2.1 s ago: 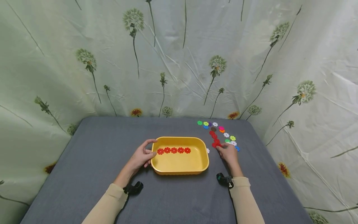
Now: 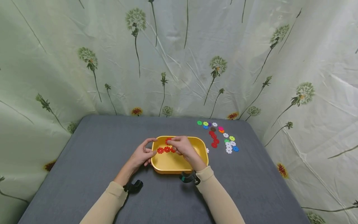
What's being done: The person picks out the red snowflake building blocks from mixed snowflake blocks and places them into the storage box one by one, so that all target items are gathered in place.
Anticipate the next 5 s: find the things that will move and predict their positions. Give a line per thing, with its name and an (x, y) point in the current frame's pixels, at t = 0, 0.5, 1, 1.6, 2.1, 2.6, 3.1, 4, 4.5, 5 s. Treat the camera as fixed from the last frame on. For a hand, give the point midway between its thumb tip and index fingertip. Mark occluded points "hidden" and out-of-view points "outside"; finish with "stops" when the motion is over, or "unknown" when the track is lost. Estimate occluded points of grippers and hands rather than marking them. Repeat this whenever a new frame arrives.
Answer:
red snowflake block: (168, 141) (162, 148) (160, 156) stops
right hand: (165, 144) (160, 151) (159, 159) (159, 157) (161, 150) (179, 139) (203, 134) (216, 141) (216, 144) (215, 139)

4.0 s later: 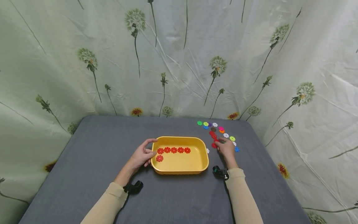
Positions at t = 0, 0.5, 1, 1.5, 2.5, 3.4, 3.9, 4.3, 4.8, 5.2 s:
red snowflake block: (216, 141) (218, 142) (215, 137) (202, 131) (175, 140) (167, 156) stops
right hand: (216, 141) (216, 144) (215, 139) (200, 133) (172, 143) (165, 158) (165, 160) (172, 149) (201, 136) (213, 142)

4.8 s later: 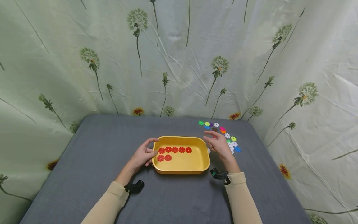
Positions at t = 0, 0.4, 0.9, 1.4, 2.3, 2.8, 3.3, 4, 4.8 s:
red snowflake block: (214, 146) (214, 146) (214, 146) (217, 145) (212, 135) (199, 134) (188, 138) (176, 148) (175, 156)
right hand: (202, 136) (214, 142) (213, 146) (215, 148) (209, 136) (196, 136) (185, 140) (174, 150) (173, 158)

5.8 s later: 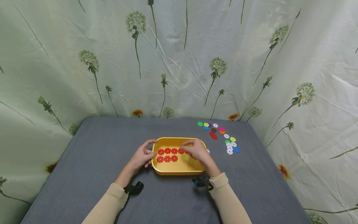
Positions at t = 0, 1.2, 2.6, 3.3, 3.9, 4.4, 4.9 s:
red snowflake block: (214, 137) hidden (215, 137) (210, 131) (199, 134) (186, 141) (181, 153)
right hand: (179, 148) (213, 134) (213, 138) (207, 133) (197, 136) (183, 143) (178, 157)

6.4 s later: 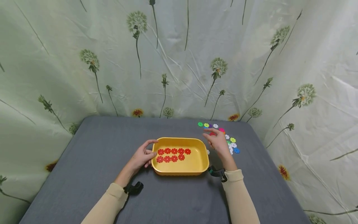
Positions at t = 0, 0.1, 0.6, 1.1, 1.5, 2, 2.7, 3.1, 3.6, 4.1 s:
red snowflake block: (212, 134) (212, 134) (212, 134) (212, 134) (212, 134) (214, 135) (203, 135) (193, 140) (186, 152) (188, 156)
right hand: (202, 133) (206, 132) (213, 133) (213, 135) (212, 135) (212, 137) (201, 136) (190, 142) (184, 155) (186, 160)

